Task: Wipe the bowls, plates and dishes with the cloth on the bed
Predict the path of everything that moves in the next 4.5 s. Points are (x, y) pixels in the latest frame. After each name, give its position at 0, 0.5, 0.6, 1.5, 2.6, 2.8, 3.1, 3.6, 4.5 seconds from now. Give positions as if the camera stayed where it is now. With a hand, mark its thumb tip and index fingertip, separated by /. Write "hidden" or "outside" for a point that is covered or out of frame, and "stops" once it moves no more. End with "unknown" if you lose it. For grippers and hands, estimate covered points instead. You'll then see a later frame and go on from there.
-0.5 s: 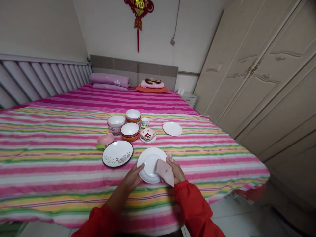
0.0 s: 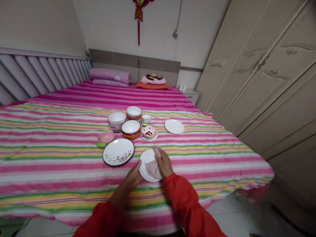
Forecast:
pale pink cloth: (154, 167) (141, 167) (142, 168) (152, 169) (153, 182) (156, 176) (149, 164) (156, 177) (156, 175)
right hand: (157, 154)/(156, 149) (140, 172)/(136, 163) (143, 179)/(138, 169) (151, 161)/(149, 153) (156, 176)/(152, 168) (157, 166)/(153, 159) (148, 166)/(144, 158) (158, 168)/(154, 160) (160, 166)/(158, 157)

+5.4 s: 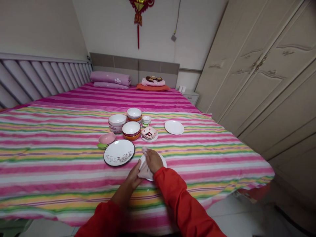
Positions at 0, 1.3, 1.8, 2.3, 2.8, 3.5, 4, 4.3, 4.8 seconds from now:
pale pink cloth: (145, 167) (166, 169) (155, 156) (150, 167) (160, 154) (162, 154) (158, 167) stops
white floral plate with dark rim: (153, 166) (156, 161) (153, 164) (155, 165) (153, 165) (148, 166) (168, 141) (177, 130) (175, 128)
left hand: (143, 159)/(148, 157) (145, 157)/(149, 154) (144, 156)/(150, 156) (144, 157)/(152, 157) (144, 159)/(148, 157) (136, 159)/(141, 158) (147, 158)/(148, 156) (148, 163)/(149, 163) (147, 163)/(149, 164)
right hand: (147, 154)/(144, 151) (167, 155)/(167, 157) (153, 159)/(154, 150) (152, 178)/(148, 168) (160, 154)/(159, 148) (165, 154)/(167, 164) unknown

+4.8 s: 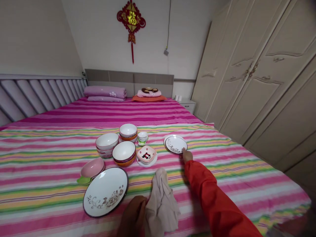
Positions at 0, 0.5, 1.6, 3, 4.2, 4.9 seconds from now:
pale pink cloth: (161, 205) (161, 205) (154, 205) (163, 203) (143, 215) (151, 221)
white floral plate with thin rim: (106, 191) (106, 191) (106, 194) (148, 200) (153, 198) (153, 199)
left hand: (145, 203)/(148, 204) (144, 203)/(147, 202) (109, 205)/(113, 210) (145, 210)/(147, 193) (135, 192)/(146, 185) (137, 192)/(149, 189)
right hand: (183, 147)/(180, 152) (174, 157)/(173, 165) (147, 208)/(155, 187) (169, 204)/(165, 184) (145, 219)/(135, 198) (157, 230)/(146, 207)

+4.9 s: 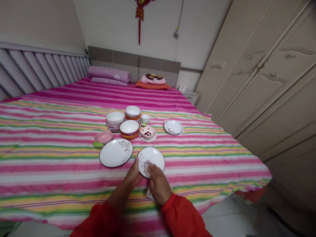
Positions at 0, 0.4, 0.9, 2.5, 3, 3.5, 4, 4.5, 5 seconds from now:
pale pink cloth: (149, 175) (144, 159) (149, 176) (170, 169) (163, 162) (140, 159) (153, 175) (152, 157) (146, 167)
right hand: (152, 180)/(146, 166) (148, 159)/(145, 149) (151, 176)/(147, 164) (166, 155)/(165, 151) (165, 151)/(164, 151) (139, 156)/(136, 152) (156, 178)/(153, 168) (151, 150)/(148, 147) (146, 171)/(142, 163)

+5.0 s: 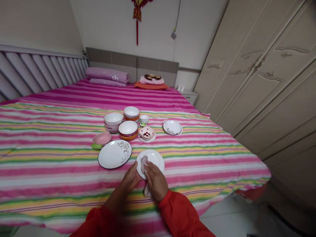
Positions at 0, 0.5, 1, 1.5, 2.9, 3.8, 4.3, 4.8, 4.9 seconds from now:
pale pink cloth: (145, 169) (146, 159) (139, 165) (150, 160) (156, 179) (167, 170) (157, 162) (140, 176) (143, 176)
white floral plate with thin rim: (150, 164) (150, 164) (150, 163) (149, 165) (150, 165) (154, 157) (148, 164) stops
right hand: (145, 173)/(141, 164) (145, 159)/(142, 153) (140, 172)/(135, 165) (150, 151)/(146, 148) (152, 178)/(157, 161) (164, 153)/(164, 156) (158, 153)/(160, 148) (135, 177)/(135, 162) (141, 181)/(139, 168)

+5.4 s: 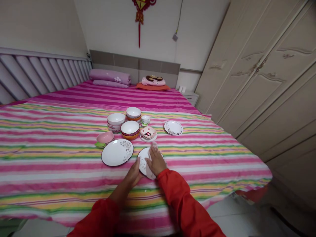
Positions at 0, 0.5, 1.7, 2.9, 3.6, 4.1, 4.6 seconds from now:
pale pink cloth: (153, 153) (151, 177) (159, 172) (158, 177) stops
white floral plate with thin rim: (151, 163) (151, 163) (150, 162) (143, 162) (164, 148) (174, 131) (173, 128)
left hand: (141, 157)/(147, 154) (141, 158)/(149, 157) (141, 157)/(147, 155) (130, 158)/(136, 155) (148, 151)/(149, 147) (148, 160)/(150, 158) (147, 160)/(150, 160)
right hand: (146, 159)/(148, 148) (150, 178)/(145, 170) (156, 162)/(153, 155) (163, 156)/(162, 160) (173, 145)/(175, 153) (178, 134)/(179, 137) (177, 132)/(176, 135)

